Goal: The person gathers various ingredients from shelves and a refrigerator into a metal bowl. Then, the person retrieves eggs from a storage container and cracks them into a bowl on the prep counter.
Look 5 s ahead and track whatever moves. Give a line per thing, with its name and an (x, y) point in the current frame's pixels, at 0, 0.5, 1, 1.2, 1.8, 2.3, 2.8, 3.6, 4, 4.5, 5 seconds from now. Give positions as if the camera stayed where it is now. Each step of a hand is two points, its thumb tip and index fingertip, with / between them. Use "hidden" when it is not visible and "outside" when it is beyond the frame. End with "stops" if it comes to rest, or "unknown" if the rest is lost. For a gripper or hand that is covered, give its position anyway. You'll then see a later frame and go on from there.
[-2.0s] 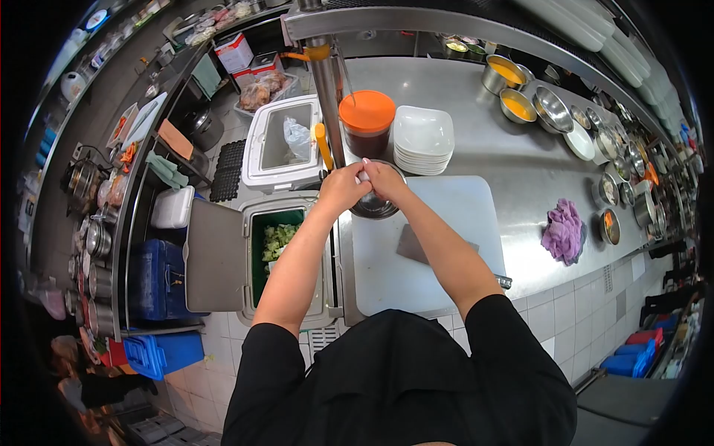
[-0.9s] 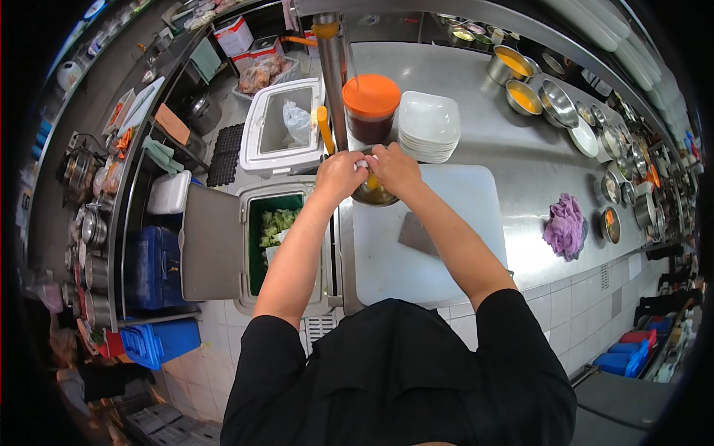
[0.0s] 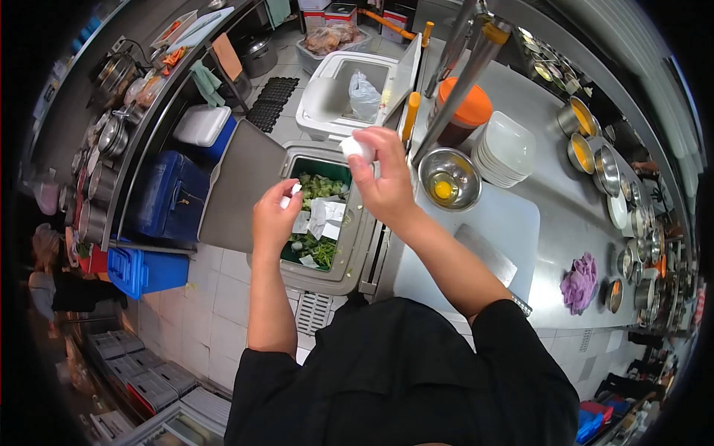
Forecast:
white egg: (291, 195) (353, 200) hidden hidden hidden hidden hidden hidden hidden hidden hidden
white egg: (361, 149) (444, 137) (492, 132) (463, 123) (464, 164) (458, 166) (463, 165) (479, 182) (470, 186) (462, 192) (456, 195)
left hand: (299, 191)/(294, 179) (344, 175)/(356, 174) (396, 178)/(396, 170) (408, 177)/(406, 169) (468, 174)/(470, 158) (460, 170)/(463, 160) (430, 169)/(437, 152) (439, 193)/(423, 164) (431, 178)/(424, 181) (440, 183)/(432, 187) (444, 183)/(434, 186)
right hand: (351, 159)/(358, 132) (355, 217)/(356, 190) (496, 125)/(492, 122) (473, 117)/(467, 112) (473, 144)/(459, 157) (468, 149)/(456, 162) (462, 157)/(466, 162) (477, 196)/(476, 168) (469, 198)/(475, 174) (462, 203)/(469, 184) (457, 205)/(460, 184)

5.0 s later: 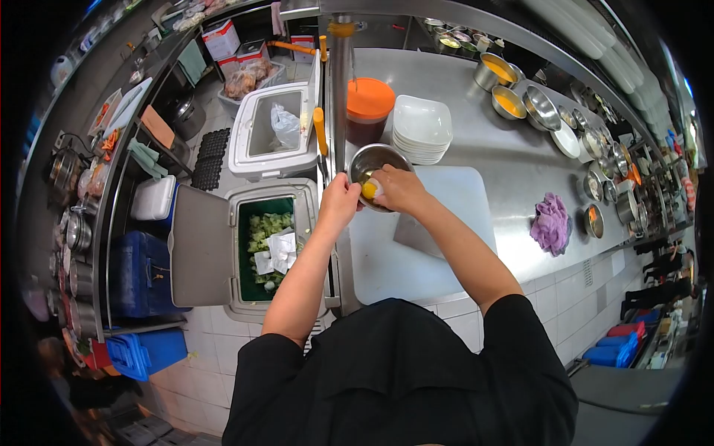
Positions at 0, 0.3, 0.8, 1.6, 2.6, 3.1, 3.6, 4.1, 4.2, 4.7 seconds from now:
small steel mixing bowl: (378, 174) (380, 179) (389, 197) (537, 281) (569, 229) (552, 200) (541, 173) (547, 175) stops
white egg: (376, 187) (372, 191) (389, 189) (590, 280) (598, 144) (533, 99) (553, 114) (548, 175) (548, 175) (544, 179)
left hand: (358, 181)/(350, 188) (358, 184)/(351, 190) (365, 194)/(359, 201) (522, 271)/(518, 275) (559, 224)/(554, 229) (544, 206)/(542, 213) (531, 176)/(529, 183) (538, 176)/(534, 182) stops
right hand: (380, 197)/(377, 176) (372, 200)/(369, 180) (390, 202)/(389, 181) (586, 293)/(589, 266) (599, 148)/(593, 139) (534, 100)/(533, 91) (552, 123)/(553, 108) (553, 180)/(548, 166) (553, 179)/(547, 168) (548, 183)/(543, 172)

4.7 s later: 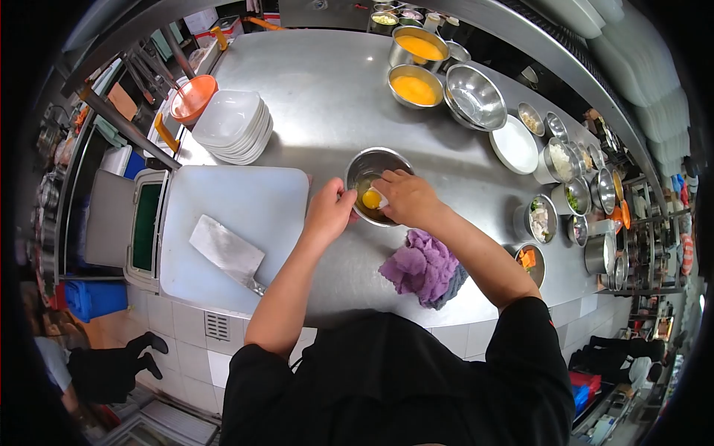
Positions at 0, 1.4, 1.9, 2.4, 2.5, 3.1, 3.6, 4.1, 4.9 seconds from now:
small steel mixing bowl: (378, 185) (395, 196) (391, 198) (370, 215) (364, 214) (268, 273) (214, 295) (366, 262) (502, 200)
white egg: (379, 197) (416, 172) (442, 94) (440, 58) (440, 64) (183, 217) hidden hidden hidden
left hand: (353, 188)/(345, 197) (364, 196)/(358, 202) (362, 200)/(354, 208) (340, 220)/(335, 228) (335, 223)/(330, 232) (234, 290)/(235, 297) (187, 304)/(184, 310) (329, 259)/(318, 263) (496, 201)/(489, 206)
right hand: (387, 205)/(379, 185) (418, 188)/(420, 156) (435, 106)/(437, 89) (437, 64)/(440, 52) (434, 65)/(445, 54) (180, 232)/(178, 194) (145, 252)/(144, 222) (441, 324)/(439, 315) (537, 295)/(534, 296)

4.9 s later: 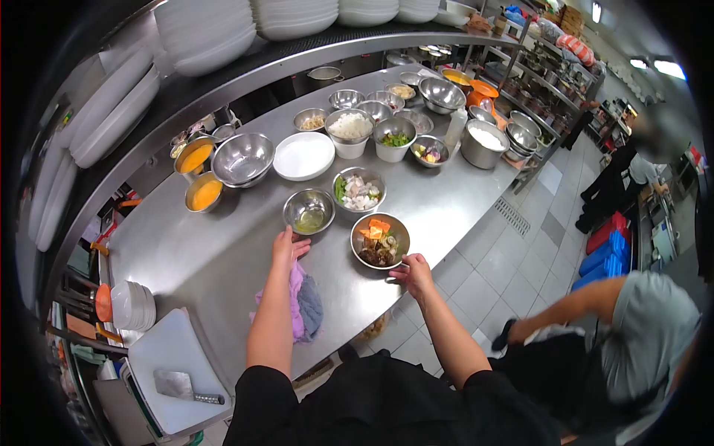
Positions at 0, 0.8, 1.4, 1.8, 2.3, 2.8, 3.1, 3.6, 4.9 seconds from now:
steel bowl of carrots and mushrooms: (380, 241) (406, 207) (406, 198) (406, 198) (406, 198) (406, 198) (406, 198) (406, 198) hidden
left hand: (289, 223)/(294, 229) (300, 283)/(287, 284) (289, 280)/(280, 284) (289, 281)/(280, 286) (288, 282)/(280, 285) (365, 397)/(364, 399) outside outside outside
right hand: (405, 252)/(406, 255) (438, 201)/(437, 205) (450, 189)/(449, 193) (454, 188)/(453, 191) (454, 189)/(453, 192) (421, 258)/(417, 252) (323, 398)/(315, 393) outside unknown

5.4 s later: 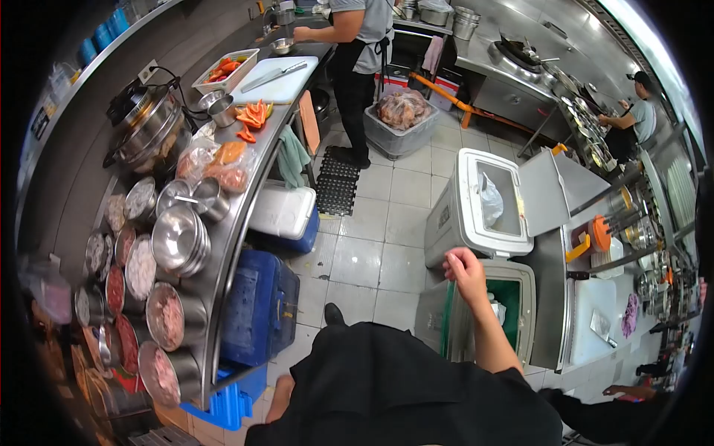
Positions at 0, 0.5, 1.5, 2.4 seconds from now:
left hand: (296, 367)/(300, 371) (326, 182)/(323, 184) (342, 119)/(343, 121) (384, 94)/(381, 97)
right hand: (450, 254)/(446, 255) (424, 211)/(423, 206) (421, 115)/(421, 119) (424, 111)/(424, 114)

